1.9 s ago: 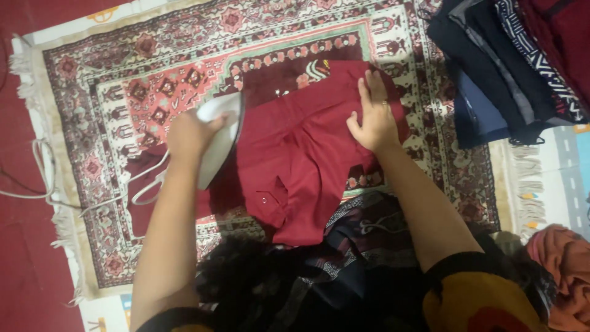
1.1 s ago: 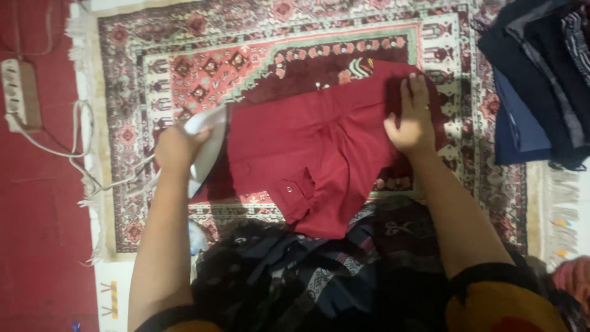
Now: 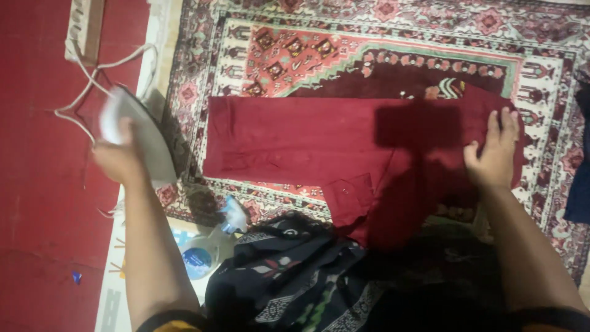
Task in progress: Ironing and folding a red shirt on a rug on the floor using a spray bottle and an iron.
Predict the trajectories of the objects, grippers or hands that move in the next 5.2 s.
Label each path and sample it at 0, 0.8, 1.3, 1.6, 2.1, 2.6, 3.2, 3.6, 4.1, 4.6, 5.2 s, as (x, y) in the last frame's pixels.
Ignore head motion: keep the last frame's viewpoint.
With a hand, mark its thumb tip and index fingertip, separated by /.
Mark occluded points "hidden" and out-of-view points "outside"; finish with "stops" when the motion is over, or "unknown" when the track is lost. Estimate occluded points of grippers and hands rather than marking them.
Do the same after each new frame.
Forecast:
white electric iron: (138, 136) (121, 119) (132, 111) (133, 83) (127, 76) (122, 82) (122, 82) (122, 82) (165, 80) (206, 97) (181, 111)
left hand: (139, 120)/(117, 141) (140, 125)/(125, 123) (150, 118)/(139, 115) (148, 89)/(132, 86) (151, 85)/(133, 78) (189, 98)/(182, 103) (221, 97)/(205, 81) (174, 117)/(165, 116) (162, 76)/(139, 75) (213, 74)/(187, 77) (179, 87)/(158, 93)
right hand: (473, 143)/(494, 111) (420, 113)/(413, 83) (358, 122)/(352, 93) stops

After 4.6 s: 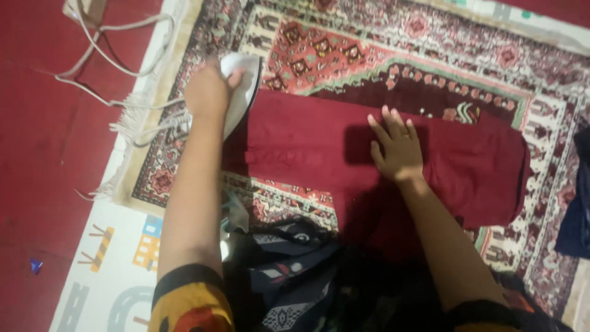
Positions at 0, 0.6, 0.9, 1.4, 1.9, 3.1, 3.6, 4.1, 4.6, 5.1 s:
white electric iron: (232, 92) (199, 104) (164, 80) (173, 124) (179, 142) (158, 147) stops
red shirt: (371, 159) (371, 159) (371, 159) (371, 159) (368, 140) (364, 155) (359, 154) (361, 144) (347, 142) (348, 146)
left hand: (244, 71)/(215, 70) (202, 79)/(177, 81) (162, 68)/(143, 79) (173, 141)/(156, 136) (217, 148)/(185, 139) (297, 184)/(298, 176) (293, 203)/(302, 177) (284, 177)/(283, 141) (246, 120)/(248, 137) (238, 128)/(243, 149)
right hand: (373, 144)/(372, 116) (376, 143)/(374, 116) (378, 142)/(377, 115) (410, 149)/(410, 123) (443, 215)/(431, 198) (428, 217)/(430, 196) (439, 186)/(439, 180) (453, 170)/(452, 162) (463, 146)/(471, 130) (465, 131)/(470, 130)

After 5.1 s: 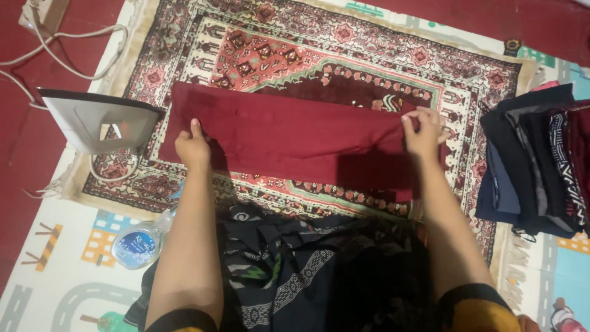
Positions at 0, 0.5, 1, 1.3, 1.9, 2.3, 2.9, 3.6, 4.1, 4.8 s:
red shirt: (302, 136) (302, 136) (301, 136) (301, 135) (304, 134) (303, 135) (303, 135) (313, 129) (323, 135) (357, 137)
left hand: (193, 118)/(199, 140) (196, 123)/(188, 129) (275, 148)/(279, 162) (301, 149)/(298, 151) (305, 155)/(306, 166) (283, 129)/(274, 111) (224, 119)/(209, 101) (199, 113)/(162, 115) (215, 90)/(212, 84) (264, 115)/(252, 97)
right hand: (403, 119)/(407, 118) (349, 140)/(346, 120) (347, 148)/(346, 122) (351, 140)/(345, 124) (353, 143)/(351, 119) (368, 129)/(393, 106) (330, 150)/(340, 117) (257, 146)/(251, 117) (265, 108)/(255, 94) (317, 111)/(301, 107)

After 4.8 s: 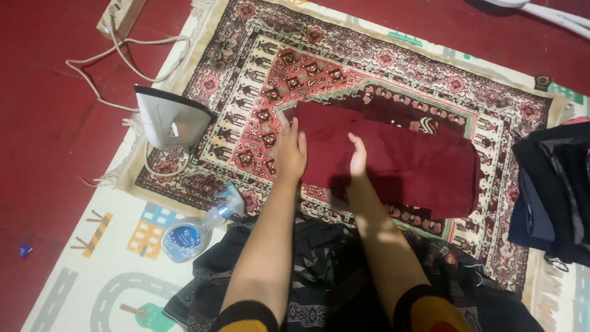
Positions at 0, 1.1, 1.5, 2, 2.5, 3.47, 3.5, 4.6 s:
clear spray bottle with blue label: (196, 229) (196, 229) (196, 229) (196, 229) (199, 234) (298, 206) (297, 208) (285, 219)
left hand: (302, 134)/(292, 118) (312, 140)/(303, 118) (313, 130)/(304, 106) (309, 138)/(300, 113) (234, 210)/(221, 176) (280, 168)/(273, 162) (279, 167)/(272, 161) (263, 166)/(257, 154)
right hand: (349, 135)/(334, 131) (328, 138)/(336, 118) (321, 144)/(330, 120) (324, 146)/(331, 123) (357, 200)/(360, 171) (366, 186)/(374, 161) stops

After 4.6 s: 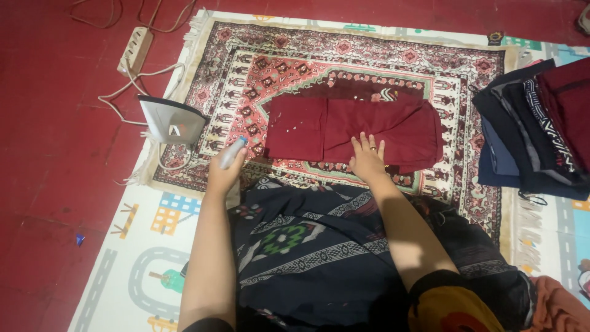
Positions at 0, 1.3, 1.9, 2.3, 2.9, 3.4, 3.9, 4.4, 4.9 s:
white electric iron: (171, 122) (171, 122) (171, 129) (224, 125) (306, 147) (286, 148) (283, 150) (307, 128) (309, 142)
clear spray bottle with blue label: (230, 160) (228, 190) (232, 187) stops
left hand: (245, 151)/(241, 144) (242, 202)/(222, 179) (181, 139)/(162, 145) (223, 131)/(210, 126) (323, 156)/(319, 141) (299, 162)/(288, 154) (292, 168)/(287, 155) (322, 117)/(304, 118) (319, 135)/(302, 136)
right hand: (352, 159)/(355, 136) (323, 173)/(314, 156) (334, 171)/(325, 155) (344, 166)/(342, 150) (358, 156)/(366, 139) stops

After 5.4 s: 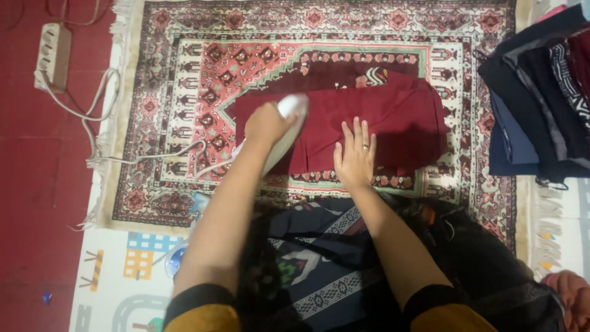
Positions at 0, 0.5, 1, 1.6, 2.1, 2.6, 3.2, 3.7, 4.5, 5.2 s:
white electric iron: (279, 134) (227, 108) (242, 108) (263, 133) (264, 157) (271, 168) (216, 131) (197, 106) stops
left hand: (297, 117)/(276, 117) (241, 83)/(219, 90) (256, 85)/(232, 96) (283, 121)/(253, 124) (288, 161)/(269, 152) (292, 184)/(280, 164) (228, 107)/(209, 110) (207, 94)/(183, 112) (202, 125)/(195, 121) (259, 133)/(238, 140)
right hand: (338, 145)/(345, 123) (338, 146)/(346, 124) (338, 147)/(347, 124) (338, 144)/(347, 123) (340, 145)/(349, 122) (341, 144)/(349, 120) (340, 142)/(347, 119) (342, 140)/(350, 116) (342, 141)/(350, 117) (322, 155)/(317, 132)

